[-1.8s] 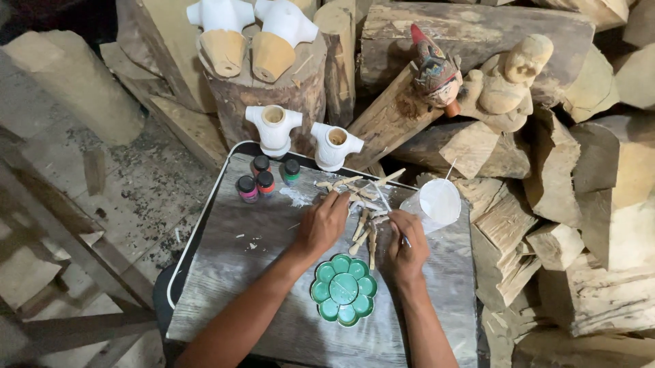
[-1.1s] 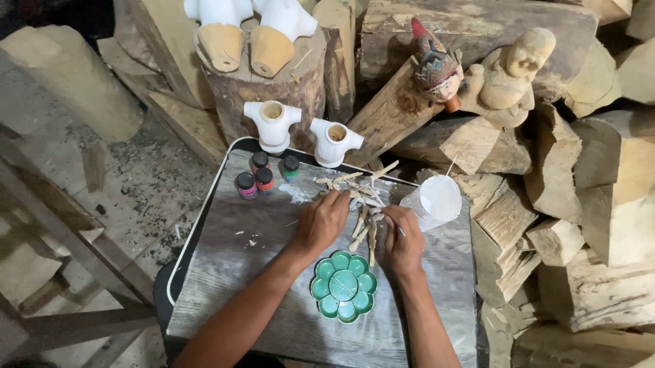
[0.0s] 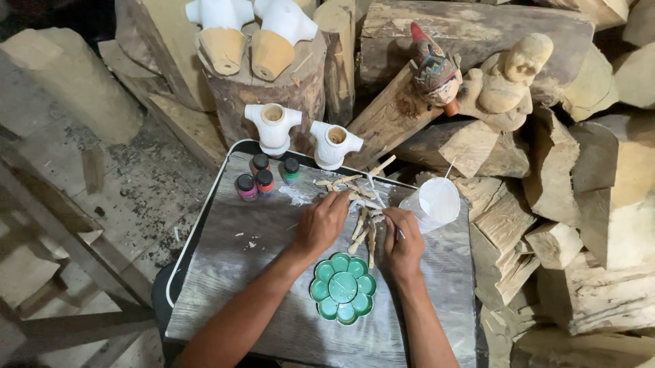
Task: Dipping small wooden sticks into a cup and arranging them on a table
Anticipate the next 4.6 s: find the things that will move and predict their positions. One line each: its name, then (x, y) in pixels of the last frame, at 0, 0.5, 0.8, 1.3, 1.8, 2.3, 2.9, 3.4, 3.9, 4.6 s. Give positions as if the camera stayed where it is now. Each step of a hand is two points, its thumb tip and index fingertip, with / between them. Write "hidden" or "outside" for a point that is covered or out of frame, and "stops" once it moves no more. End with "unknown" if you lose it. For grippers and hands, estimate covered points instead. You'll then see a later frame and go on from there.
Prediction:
right hand: (387, 216)/(382, 211) (397, 224)/(390, 215) (395, 222)/(389, 213) (390, 214)/(384, 208) (389, 213)/(384, 206) (394, 213)/(388, 206) stops

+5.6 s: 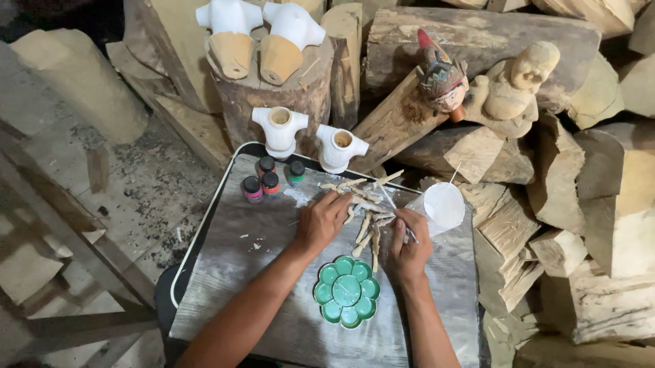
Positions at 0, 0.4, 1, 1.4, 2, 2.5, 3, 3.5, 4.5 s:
thin paintbrush: (397, 212) (466, 220) (456, 215) (474, 227) (407, 223) (403, 221) (411, 219) stops
jointed wooden puppet arm: (380, 182) (382, 185) (386, 194) stops
right hand: (402, 220)/(396, 213) (475, 223)/(472, 221) (456, 211)/(454, 218) (492, 229)/(476, 226) (411, 230)/(404, 222) (408, 228)/(403, 224) (415, 227)/(410, 221) stops

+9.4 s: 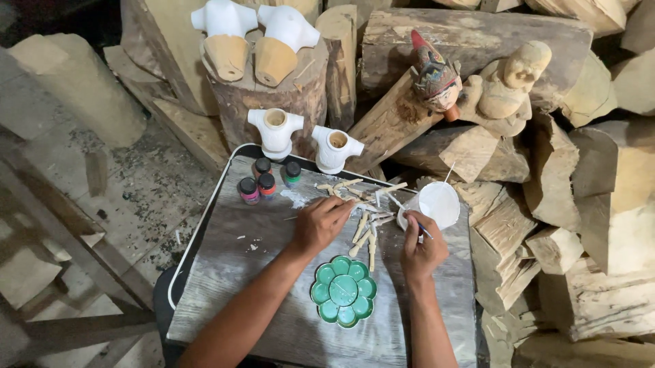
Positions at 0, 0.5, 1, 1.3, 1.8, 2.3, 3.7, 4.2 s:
thin paintbrush: (410, 216) (407, 216) (450, 215) (452, 216) (459, 228) (410, 220) stops
right hand: (413, 215)/(409, 213) (411, 218)/(407, 216) (456, 213)/(454, 218) (454, 209)/(449, 219) (471, 233)/(458, 230) (414, 223)/(411, 220) stops

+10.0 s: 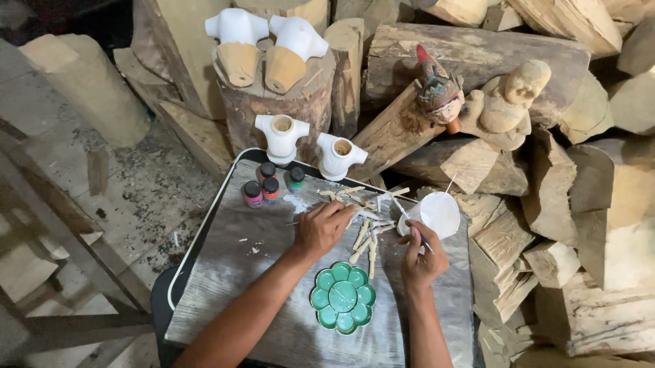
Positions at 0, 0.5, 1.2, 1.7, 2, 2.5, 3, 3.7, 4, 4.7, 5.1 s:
thin paintbrush: (412, 224) (409, 224) (409, 224) (427, 229) (458, 229) (455, 224) (460, 235) (424, 225) (413, 228) (410, 227) (419, 226)
right hand: (417, 227)/(412, 223) (412, 227)/(407, 224) (414, 228)/(410, 224) (434, 237)/(430, 232) (469, 230)/(460, 227) (453, 221)/(447, 221) (470, 240)/(460, 234) (428, 228)/(422, 222) (416, 228)/(409, 225) (413, 228)/(406, 225) (422, 228)/(416, 225)

